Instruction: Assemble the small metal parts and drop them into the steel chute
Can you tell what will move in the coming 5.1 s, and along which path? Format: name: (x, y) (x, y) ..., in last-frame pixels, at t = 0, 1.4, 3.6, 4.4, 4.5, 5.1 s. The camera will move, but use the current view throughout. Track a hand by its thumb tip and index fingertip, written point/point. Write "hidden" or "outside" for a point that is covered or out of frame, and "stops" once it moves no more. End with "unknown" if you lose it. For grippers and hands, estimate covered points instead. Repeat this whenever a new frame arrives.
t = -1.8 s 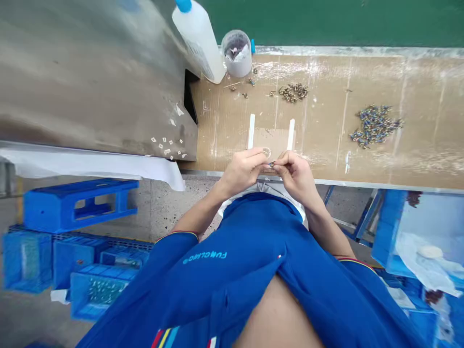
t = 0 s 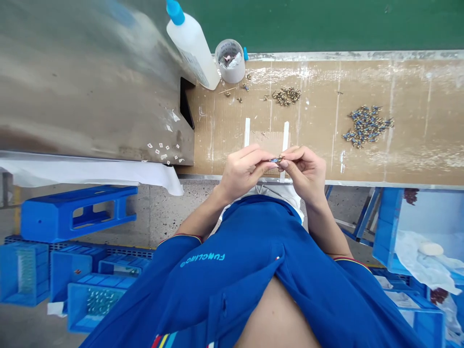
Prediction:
small blue and brass metal assembly: (277, 160) (279, 176) hidden hidden hidden hidden
small blue metal stem part: hidden hidden hidden (237, 168) (242, 158) (247, 158)
left hand: (278, 165)/(275, 163) (276, 181)/(281, 174) unknown
right hand: (280, 162)/(282, 162) (281, 178)/(281, 183) (354, 150)/(356, 156) (304, 152)/(304, 153) (289, 155)/(289, 155) (263, 152)/(264, 153)

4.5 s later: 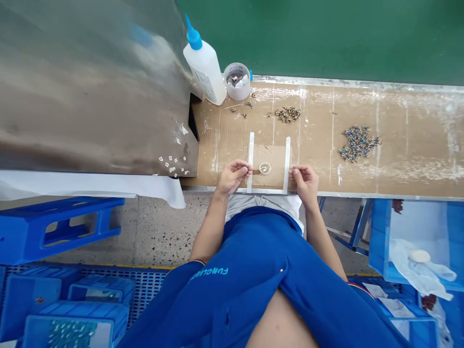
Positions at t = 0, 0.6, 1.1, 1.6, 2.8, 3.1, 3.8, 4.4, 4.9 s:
small blue metal stem part: (250, 171) (255, 171) (255, 170) (256, 172) (265, 181) (265, 181) (265, 181) stops
left hand: (249, 171)/(246, 169) (255, 171)/(251, 169) (255, 169)/(251, 168) (258, 174)/(256, 173) (266, 183)/(266, 182) (266, 183)/(266, 183) (265, 183)/(266, 182) (264, 182)/(265, 181) (263, 181)/(262, 180)
right hand: (295, 168)/(294, 168) (270, 165)/(270, 166) (268, 168)/(268, 169) (262, 167)/(261, 170) (270, 174)/(269, 178) (269, 174)/(268, 179) (267, 175)/(268, 180) (273, 163)/(272, 167) (292, 125)/(292, 123)

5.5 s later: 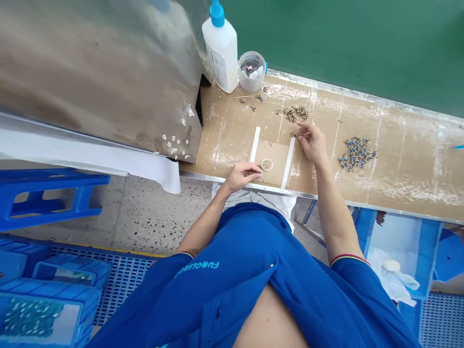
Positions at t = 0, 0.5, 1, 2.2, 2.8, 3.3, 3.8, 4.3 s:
small blue metal stem part: (260, 173) (260, 172) (260, 171) (256, 168) (260, 172) (274, 169) (278, 172) (278, 171)
small brass ball fitting: (293, 134) (292, 137) (293, 140) (298, 144) stops
left hand: (262, 176)/(262, 175) (262, 175)/(261, 174) (261, 175)/(261, 174) (258, 172)/(256, 169) (262, 173)/(262, 174) (274, 171)/(272, 175) (279, 173)/(276, 179) (278, 173)/(275, 177)
right hand: (299, 139)/(296, 125) (292, 138)/(291, 138) (294, 140)/(293, 141) (302, 149)/(304, 150) (310, 154)/(307, 157) (290, 165)/(288, 165) (287, 169)/(285, 170) (286, 170)/(285, 170)

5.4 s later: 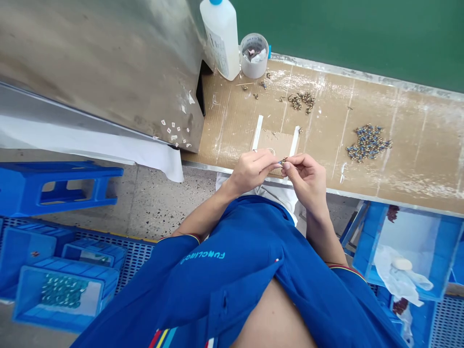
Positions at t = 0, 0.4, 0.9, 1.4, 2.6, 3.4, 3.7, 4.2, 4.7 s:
small blue metal stem part: (280, 163) (279, 166) (276, 169) (276, 166) (270, 171) (275, 169) (276, 167) (273, 161) (277, 165)
small brass ball fitting: (283, 162) (283, 165) (280, 169) (280, 165) (274, 171) (278, 168) (280, 166) (277, 162) (280, 165)
left hand: (282, 166)/(275, 168) (283, 169)/(275, 172) (281, 170)/(272, 175) (279, 169)/(275, 169) (273, 173)/(268, 176) (275, 168)/(267, 173) (274, 164)/(264, 172) (273, 170)/(271, 161) (276, 165)/(264, 171)
right hand: (282, 163)/(283, 165) (282, 167)/(285, 171) (279, 169)/(282, 175) (280, 167)/(279, 167) (273, 172)/(275, 175) (275, 169)/(279, 173) (273, 169)/(282, 173) (278, 163)/(280, 167) (278, 166)/(281, 172)

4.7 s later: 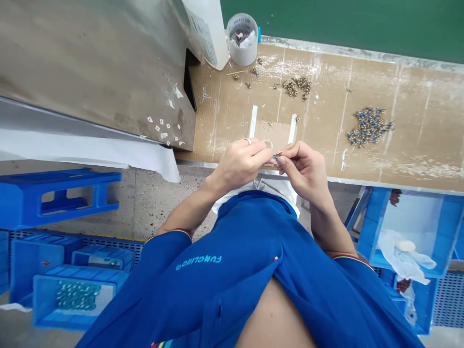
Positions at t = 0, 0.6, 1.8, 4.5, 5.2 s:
small blue metal stem part: (275, 157) (274, 161) (275, 157) (323, 173) (296, 171)
small brass ball fitting: (278, 156) (278, 159) (279, 156) (329, 178) (301, 172)
right hand: (277, 157)/(280, 163) (278, 162)/(282, 169) (280, 157)/(280, 162) (326, 179)/(328, 181) (300, 179)/(298, 176)

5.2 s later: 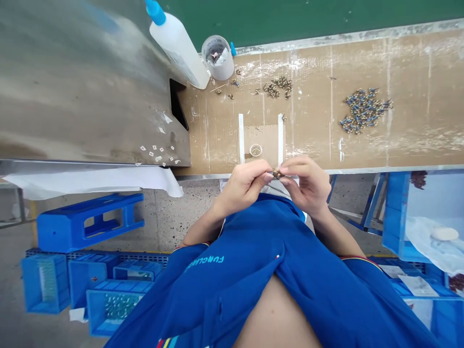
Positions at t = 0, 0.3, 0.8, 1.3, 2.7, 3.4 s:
small blue metal stem part: (273, 174) (272, 174) (276, 175) (274, 173) (271, 165) (273, 169)
small brass ball fitting: (278, 174) (275, 175) (279, 175) (278, 174) (275, 164) (277, 168)
left hand: (276, 176)/(267, 187) (275, 175)/(269, 184) (276, 174)/(268, 184) (273, 172)/(264, 186) (271, 167)/(266, 172) (266, 169)/(264, 179)
right hand: (278, 181)/(276, 178) (275, 177)/(275, 176) (279, 177)/(284, 186) (276, 174)/(283, 184) (275, 165)/(276, 166) (274, 172)/(279, 175)

